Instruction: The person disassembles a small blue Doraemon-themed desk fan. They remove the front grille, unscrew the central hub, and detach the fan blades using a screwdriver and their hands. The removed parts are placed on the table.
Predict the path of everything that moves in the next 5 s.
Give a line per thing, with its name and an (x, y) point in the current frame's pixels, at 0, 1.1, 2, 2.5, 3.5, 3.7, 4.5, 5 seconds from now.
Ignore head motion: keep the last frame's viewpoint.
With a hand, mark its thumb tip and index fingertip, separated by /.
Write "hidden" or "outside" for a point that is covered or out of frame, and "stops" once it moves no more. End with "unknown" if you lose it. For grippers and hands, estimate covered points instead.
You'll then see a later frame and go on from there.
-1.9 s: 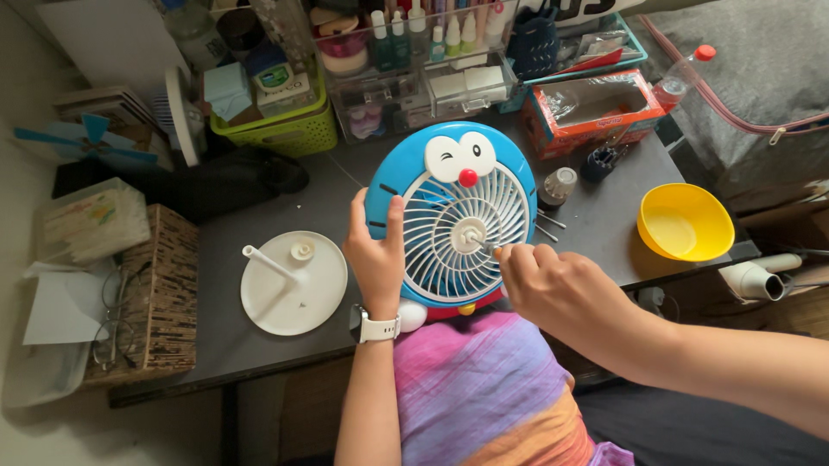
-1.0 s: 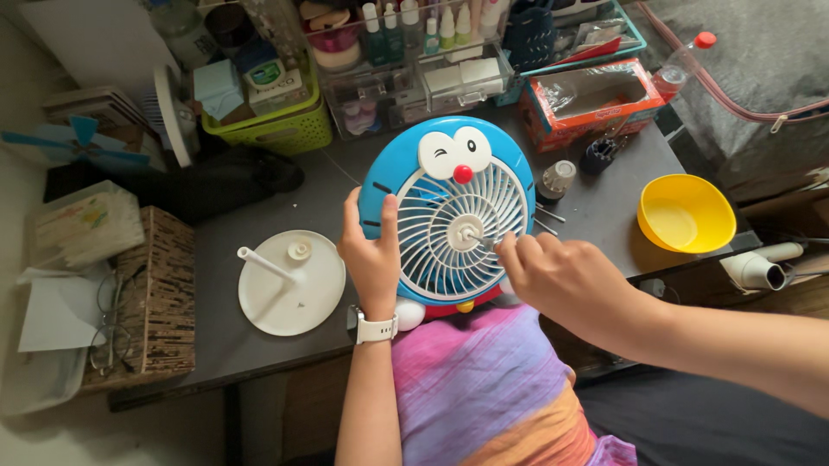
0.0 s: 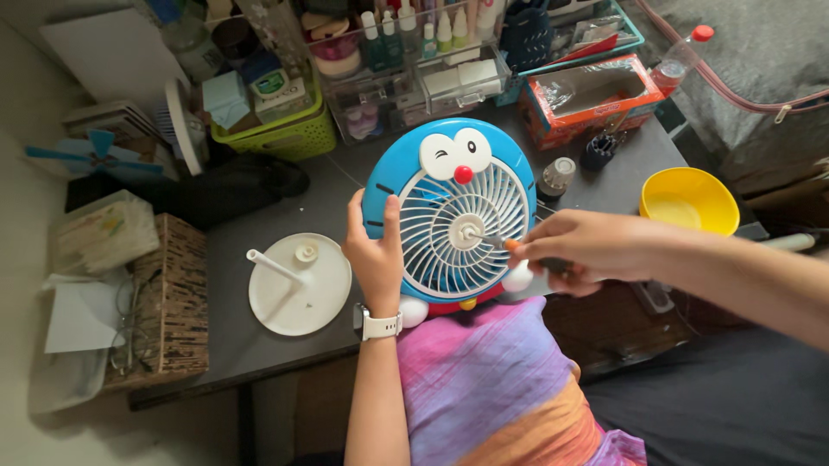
white round fan grille: (465, 230) (456, 222) (459, 223) (461, 232) (451, 228) (450, 224) (454, 224) (460, 229)
orange and black screwdriver: (516, 249) (508, 250) (494, 240) (504, 241) (479, 236) (479, 233) (480, 241) (490, 243)
left hand: (392, 198)/(375, 191) (381, 198)/(365, 192) (385, 199)/(369, 193) (388, 202)/(358, 198) (374, 210)/(357, 202) (371, 207)/(357, 204) (378, 206)/(361, 198) (386, 206)/(369, 199)
right hand: (521, 251)/(515, 274) (508, 267)/(511, 249) (496, 248)/(507, 255) (501, 241)/(521, 254) (513, 255)/(489, 230) (506, 251)/(485, 225) (501, 272)/(487, 253) (498, 255)/(520, 256)

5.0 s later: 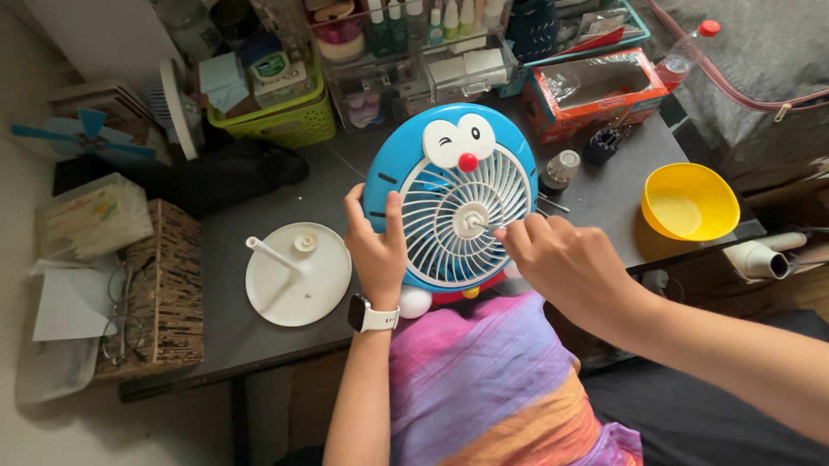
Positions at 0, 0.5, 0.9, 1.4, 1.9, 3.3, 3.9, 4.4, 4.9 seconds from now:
blue Doraemon desk fan: (453, 205) (454, 206) (455, 203) (456, 203) (456, 203) (452, 210) (448, 218) stops
white round fan grille: (468, 219) (470, 220) (470, 219) (472, 218) (470, 219) (458, 211) (451, 212) (448, 212) (444, 212)
orange and black screwdriver: (499, 233) (503, 236) (510, 235) (510, 236) (518, 238) (504, 201) (501, 185) (468, 191) (472, 191)
small white hub cap: (474, 220) (475, 222) (477, 220) (478, 221) (477, 220) (461, 210) (452, 207) (446, 205) (445, 202)
left hand: (393, 194)/(374, 186) (394, 194)/(376, 186) (396, 194)/(378, 187) (411, 195)/(378, 186) (408, 195)/(377, 188) (390, 183)/(375, 189) (378, 185)/(364, 189) (373, 194)/(354, 188) (374, 196)/(350, 183)
right hand: (507, 246)/(528, 247) (509, 253)/(539, 259) (519, 265)/(517, 241) (532, 263)/(529, 250) (530, 255)/(541, 248) (524, 219)/(504, 197) (529, 196)/(503, 182) (453, 209)/(454, 186) (454, 209)/(453, 187)

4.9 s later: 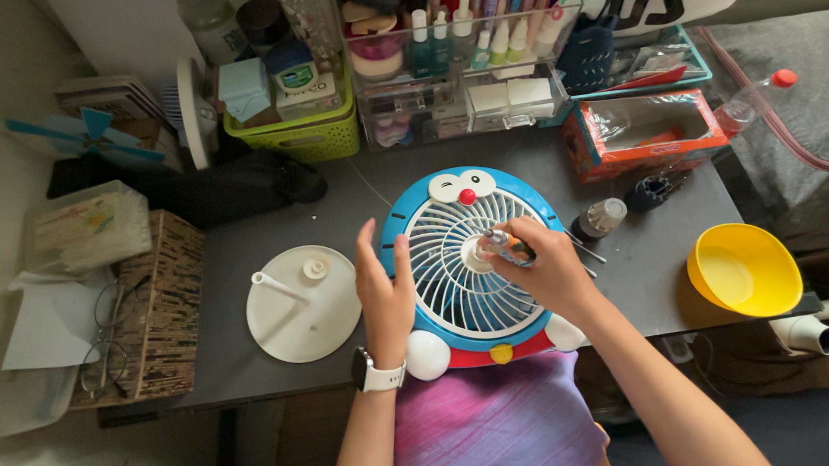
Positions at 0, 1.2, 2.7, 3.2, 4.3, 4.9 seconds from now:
orange and black screwdriver: (510, 245) (530, 234) (563, 290) (469, 285) (309, 299) (320, 305)
small white hub cap: (478, 252) (486, 246) (484, 279) (417, 304) (187, 435) (180, 440)
left hand: (401, 240)/(375, 221) (469, 256)/(471, 239) (488, 305)/(473, 285) (407, 361)/(406, 321) (184, 453)/(189, 426) (180, 455)/(184, 427)
right hand: (487, 262)/(488, 237) (503, 258)/(503, 241) (499, 296)/(528, 320) (430, 308)/(455, 314) (304, 332)/(315, 330) (307, 332)/(318, 331)

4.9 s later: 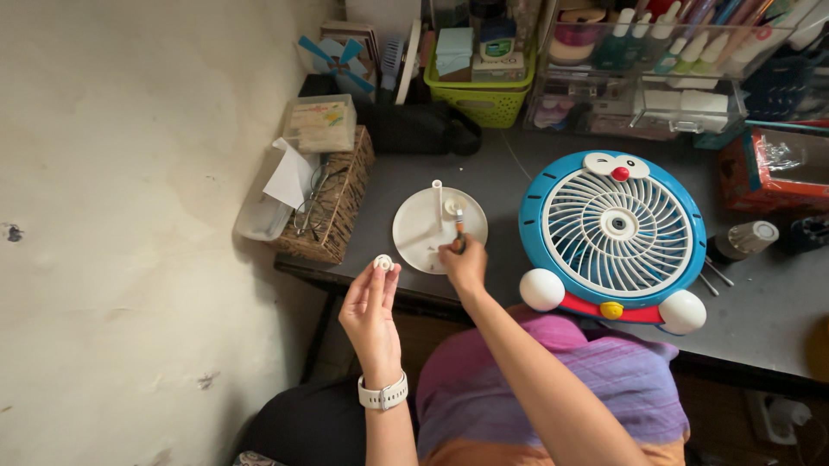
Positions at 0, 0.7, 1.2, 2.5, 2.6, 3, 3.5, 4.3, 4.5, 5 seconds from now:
orange and black screwdriver: (460, 234) (604, 274) (642, 216) (662, 205) (721, 217) outside (750, 274) (663, 212) (653, 208) (744, 206)
small white hub cap: (382, 263) (541, 285) (570, 234) (407, 169) (423, 194) (437, 197) (452, 202) stops
left hand: (378, 273)/(379, 260) (457, 253)/(451, 250) (421, 222)/(422, 222) (417, 187)/(410, 163) (428, 201)/(428, 182) (435, 196)/(434, 176) (557, 180)/(532, 175) (566, 177)/(559, 191) (568, 177)/(560, 193) (561, 177)/(545, 163)
right hand: (443, 252)/(452, 254) (553, 287)/(557, 277) (592, 237)/(618, 243) (613, 222)/(623, 223) (661, 237)/(671, 236) (819, 298)/(818, 308) (767, 286)/(738, 298) (633, 235)/(652, 218) (628, 235)/(650, 219) (691, 220)/(717, 228)

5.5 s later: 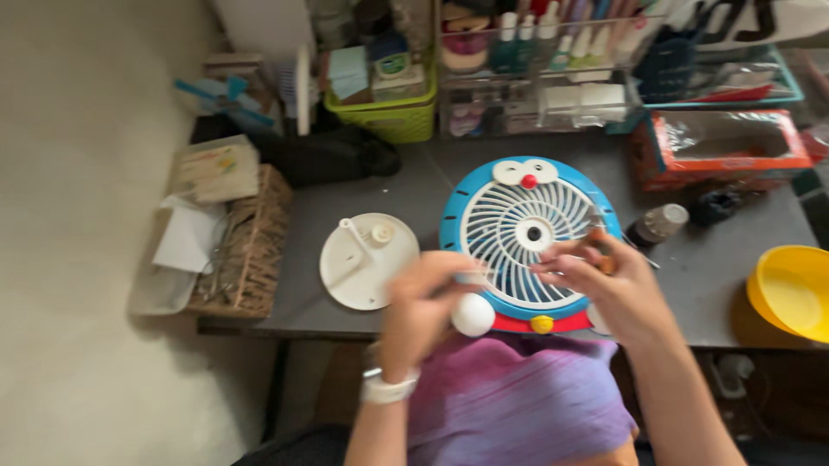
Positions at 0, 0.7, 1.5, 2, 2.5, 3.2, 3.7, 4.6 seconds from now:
white round fan grille: (532, 237) (532, 237) (532, 237) (532, 237) (532, 237) (536, 231) (538, 268) (677, 64)
orange and black screwdriver: (600, 242) (645, 244) (573, 216) (534, 214) (628, 209) (606, 224) (655, 225) outside
left hand: (476, 289)/(474, 269) (363, 239)/(351, 223) (345, 252)/(340, 248) (490, 239)/(488, 229) (473, 237)/(474, 220) (494, 232)/(486, 217) (496, 256)/(495, 244) (475, 260)/(474, 238)
right hand: (569, 263)/(564, 253) (617, 259)/(608, 256) (551, 241)/(564, 232) (528, 242)/(537, 222) (597, 231)/(616, 220) (595, 249)/(595, 230) (616, 249)/(621, 240) (779, 61)/(797, 57)

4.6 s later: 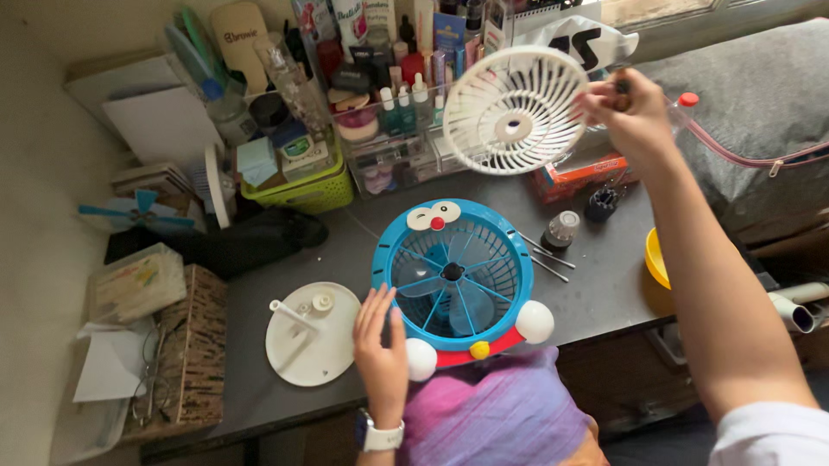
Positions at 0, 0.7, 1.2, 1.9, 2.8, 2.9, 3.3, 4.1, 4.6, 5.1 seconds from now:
white round fan grille: (516, 111) (492, 166) (481, 168) stops
orange and black screwdriver: (619, 87) (562, 134) (494, 230) (455, 259) (523, 315) (513, 308) (495, 288) (494, 283) stops
left hand: (396, 311)/(391, 291) (405, 306)/(394, 286) (400, 284)/(375, 262) (388, 273)/(381, 272) (391, 281)/(374, 261) (391, 281)/(373, 260) (391, 279)/(374, 259) (390, 280)/(375, 261) (400, 280)/(379, 258) (398, 279)/(380, 257)
right hand: (585, 97)/(596, 92) (542, 146)/(550, 138) (479, 257)/(502, 251) (446, 285)/(451, 264) (524, 327)/(527, 313) (512, 319)/(516, 304) (496, 299)/(497, 287) (492, 287)/(514, 301) (491, 288)/(518, 294) (510, 293)/(519, 290)

